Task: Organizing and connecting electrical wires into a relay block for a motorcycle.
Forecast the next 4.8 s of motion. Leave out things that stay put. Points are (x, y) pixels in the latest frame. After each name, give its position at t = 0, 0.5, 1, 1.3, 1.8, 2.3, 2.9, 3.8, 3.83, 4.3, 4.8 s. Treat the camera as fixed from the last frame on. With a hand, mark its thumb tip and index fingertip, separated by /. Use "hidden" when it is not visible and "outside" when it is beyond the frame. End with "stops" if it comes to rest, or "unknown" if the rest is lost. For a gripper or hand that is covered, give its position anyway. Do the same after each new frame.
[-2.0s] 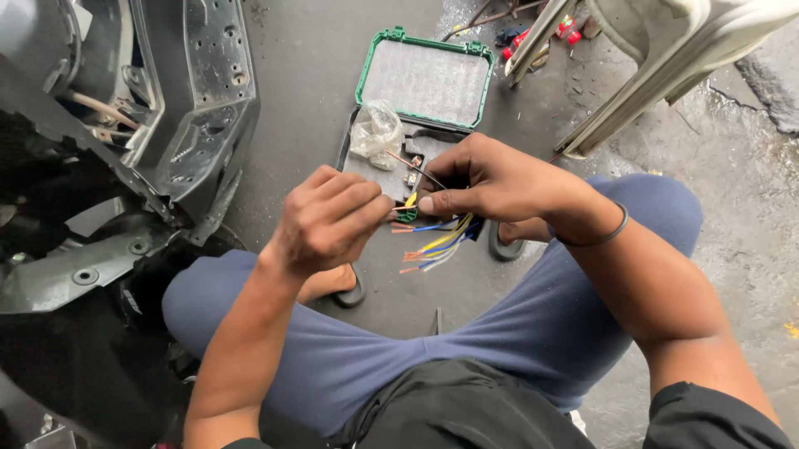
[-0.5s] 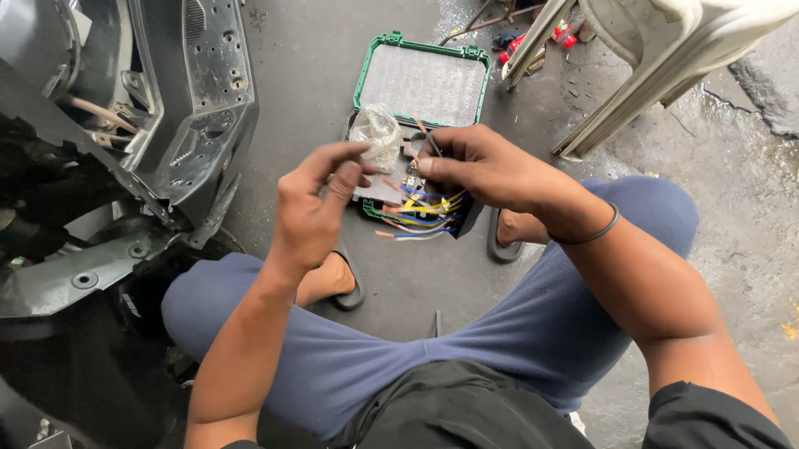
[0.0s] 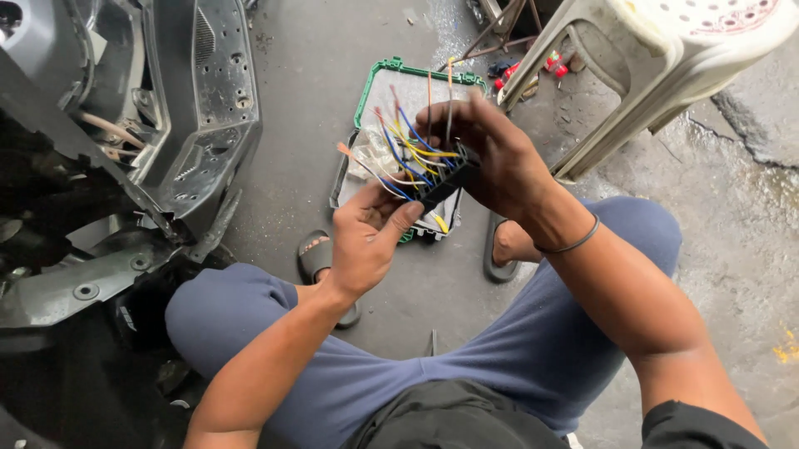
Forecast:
black relay block with colored wires: (444, 181) (429, 134) (446, 138) (474, 123) (488, 111) (490, 120) (491, 118) (496, 110) (494, 111) (496, 114) (464, 133)
left hand: (420, 205)/(411, 172) (376, 155)/(375, 154) (395, 176)/(384, 175) (379, 173)/(370, 170) (374, 177)/(374, 179) (375, 184)/(370, 202) (374, 183)/(372, 200) (378, 170)/(366, 156) (378, 171)/(368, 159) (390, 181)/(356, 150) (369, 166)/(374, 158)
right hand: (475, 95)/(419, 121) (405, 153)/(386, 127) (406, 185)/(403, 138) (411, 169)/(423, 132) (416, 161)/(445, 127) (409, 168)/(434, 146) (416, 162)/(445, 134) (425, 151)/(455, 127) (425, 149)/(455, 125) (422, 155)/(452, 127) (399, 189)/(418, 153)

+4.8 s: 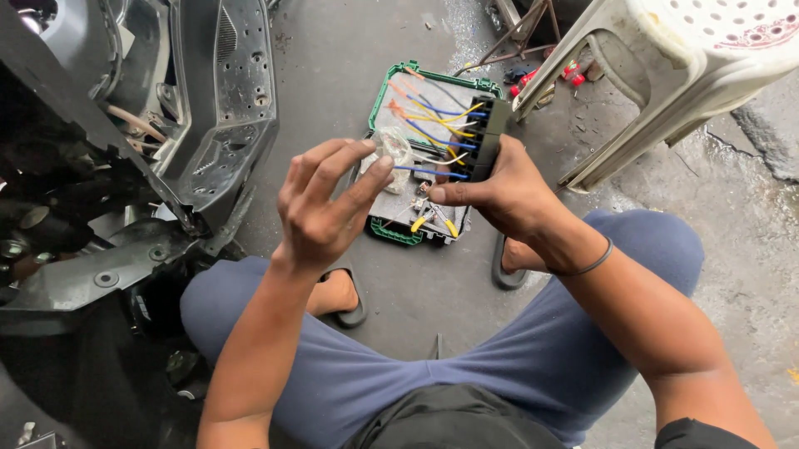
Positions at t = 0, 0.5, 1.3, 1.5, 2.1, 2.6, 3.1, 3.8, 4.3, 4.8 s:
black relay block with colored wires: (483, 140) (461, 151) (429, 202) (422, 214) (420, 224) (417, 227) (421, 227) (424, 229) (428, 226) (432, 224)
left hand: (387, 169)/(393, 161) (382, 178)/(389, 185) (372, 185)/(378, 197) (376, 191)/(379, 202) (389, 202)/(383, 212) (381, 208)/(387, 209) (389, 209)/(401, 200) (382, 205)/(392, 205) (390, 207)/(397, 210) (365, 180)/(372, 174)
right hand: (415, 193)/(436, 157) (407, 194)/(429, 154) (396, 196)/(390, 197) (394, 220)/(396, 210) (408, 213)/(414, 216) (405, 215)/(418, 220) (409, 208)/(427, 216) (414, 207)/(426, 218) (414, 205)/(424, 218) (422, 205)/(410, 195)

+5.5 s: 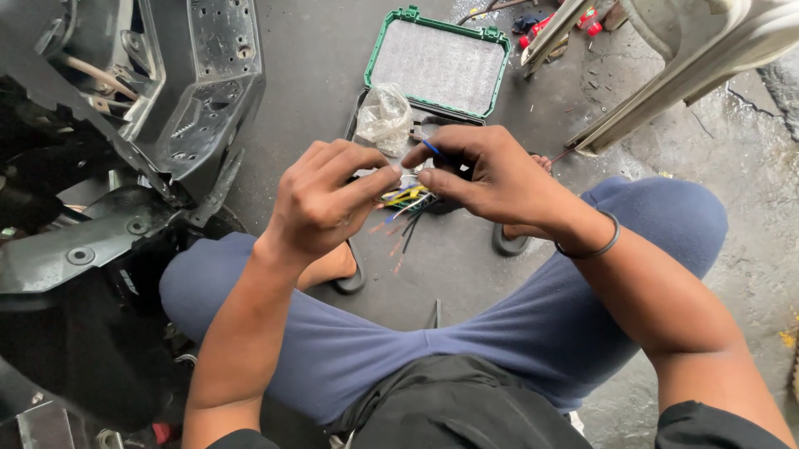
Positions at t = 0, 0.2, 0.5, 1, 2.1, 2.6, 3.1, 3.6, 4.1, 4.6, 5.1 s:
black relay block with colored wires: (441, 197) (446, 203) (436, 198) (454, 213) (465, 214) (465, 214) (462, 209) (457, 207) (462, 214) (451, 202) (417, 158)
left hand: (384, 175)/(395, 175) (389, 174)/(396, 179) (389, 174)/(388, 193) (397, 177)/(399, 176) (397, 178)/(397, 177) (398, 172)/(393, 169) (399, 178)/(406, 179) (405, 183)/(384, 157) (352, 135)/(375, 146) (411, 201)/(414, 192) (399, 178)/(399, 176)
right hand: (421, 179)/(406, 168) (409, 180)/(404, 183) (417, 186)/(407, 184) (413, 181)/(412, 189) (427, 180)/(423, 185) (425, 177)/(424, 183) (422, 164)/(426, 166) (418, 186)/(422, 184) (419, 185)/(426, 185) (422, 166)/(429, 173) (437, 133)/(429, 126)

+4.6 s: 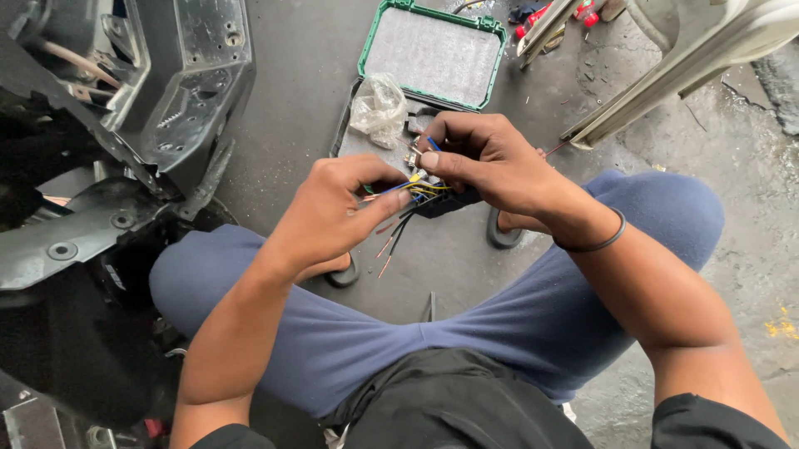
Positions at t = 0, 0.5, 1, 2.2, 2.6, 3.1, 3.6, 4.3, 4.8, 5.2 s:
black relay block with colored wires: (447, 197) (413, 152) (417, 183) (432, 198) (422, 202) (446, 234) (431, 190) (436, 191) (439, 191) (438, 197)
left hand: (406, 196)/(409, 187) (394, 172)/(394, 171) (373, 165)/(384, 171) (376, 177)/(384, 181) (381, 191)/(392, 194) (378, 196)/(390, 199) (385, 179)/(377, 200) (383, 174)/(376, 196) (382, 177)/(381, 178) (375, 176)/(379, 165)
right hand: (417, 160)/(425, 167) (432, 127)/(424, 120) (424, 133)/(407, 129) (405, 193)/(417, 177) (398, 200)/(413, 195) (400, 200)/(427, 212) (402, 190)/(402, 187) (403, 187)/(411, 186) (411, 178)/(423, 178) (414, 173)/(427, 179)

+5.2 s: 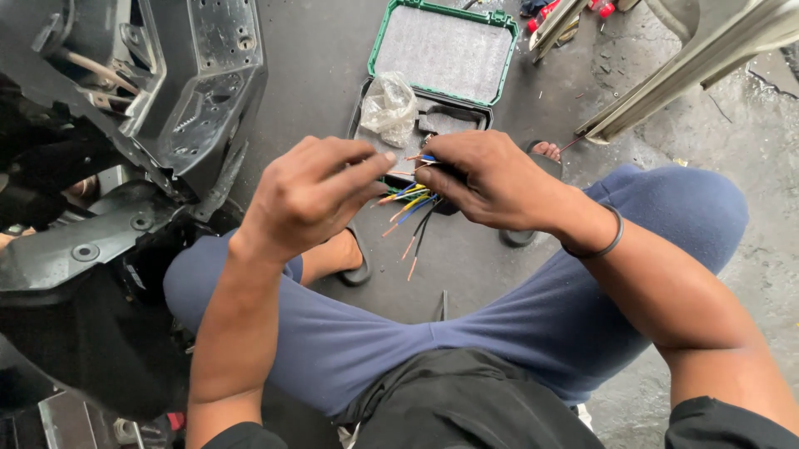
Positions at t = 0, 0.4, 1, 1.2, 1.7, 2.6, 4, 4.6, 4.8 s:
black relay block with colored wires: (447, 193) (451, 194) (451, 190) (446, 184) (455, 197) (454, 169) (444, 172) (433, 190) (435, 189)
left hand: (383, 173)/(387, 162) (385, 175)/(384, 156) (405, 172)/(404, 174) (400, 167)/(398, 176) (395, 170)/(404, 159) (403, 163)/(402, 164) (373, 153)/(386, 154) (407, 171)/(403, 168) (383, 169)/(385, 145)
right hand: (423, 169)/(436, 176) (423, 172)/(437, 173) (432, 150)/(441, 150) (417, 171)/(429, 164) (410, 173)/(425, 180) (418, 156)/(427, 157) (420, 165)/(419, 157) (409, 156)/(421, 164) (414, 148)/(423, 161)

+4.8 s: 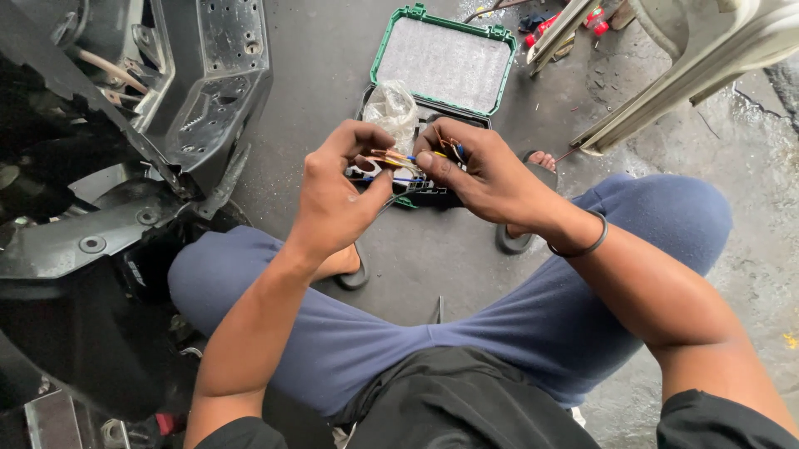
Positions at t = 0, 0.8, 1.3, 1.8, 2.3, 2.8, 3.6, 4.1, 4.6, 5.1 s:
left hand: (387, 171)/(389, 147) (401, 156)/(399, 128) (402, 169)/(397, 179) (379, 185)/(392, 126) (404, 171)/(403, 178) (389, 165)/(400, 161) (397, 168)/(401, 160) (387, 168)/(389, 153) (400, 170)/(392, 142) (389, 165)/(392, 181)
right hand: (417, 150)/(426, 163) (417, 157)/(429, 171) (421, 178)/(425, 173) (425, 170)/(423, 170) (421, 171)/(430, 177) (423, 169)/(433, 177) (423, 166)/(428, 171) (418, 169)/(421, 168) (417, 164)/(420, 164) (426, 151)/(432, 161)

